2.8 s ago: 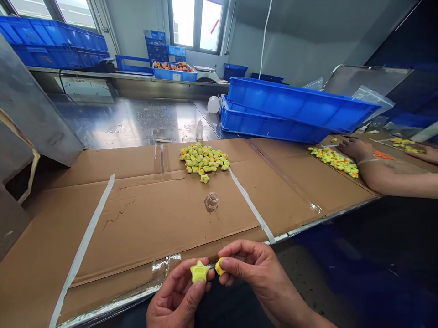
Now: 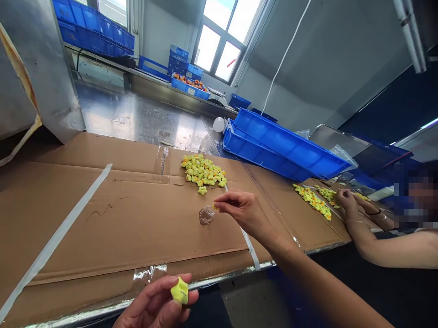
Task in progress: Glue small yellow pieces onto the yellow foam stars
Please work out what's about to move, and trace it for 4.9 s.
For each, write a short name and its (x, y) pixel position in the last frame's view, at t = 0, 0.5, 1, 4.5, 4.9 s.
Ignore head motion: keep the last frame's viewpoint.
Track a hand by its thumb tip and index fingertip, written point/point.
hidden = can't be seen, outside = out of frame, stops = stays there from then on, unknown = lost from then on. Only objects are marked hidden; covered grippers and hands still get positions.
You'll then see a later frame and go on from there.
yellow foam star: hidden hidden (179, 298) (188, 291) (190, 299)
small curved yellow piece: (216, 206) (212, 208) (211, 209) (220, 248) (196, 285)
right hand: (217, 203)/(214, 204) (214, 204)/(210, 207) (213, 205)/(209, 208) (219, 241)/(220, 240) (195, 281)/(197, 276)

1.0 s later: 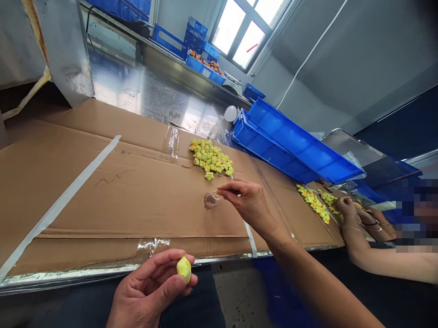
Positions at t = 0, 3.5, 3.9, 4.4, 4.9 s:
yellow foam star: (183, 269) (193, 264) (196, 271) stops
small curved yellow piece: (218, 193) (231, 229) (207, 259) (203, 261) (200, 262)
left hand: (191, 269)/(184, 255) (201, 272)/(188, 249) (203, 285)/(189, 258) stops
right hand: (220, 190)/(217, 192) (231, 222)/(232, 221) (206, 255)/(208, 251) (204, 260)/(206, 253) (201, 258)/(201, 255)

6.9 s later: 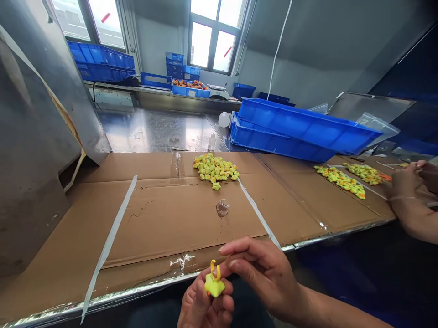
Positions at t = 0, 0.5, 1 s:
right hand: (229, 261)/(221, 255) (247, 244)/(237, 234) (240, 283)/(223, 280)

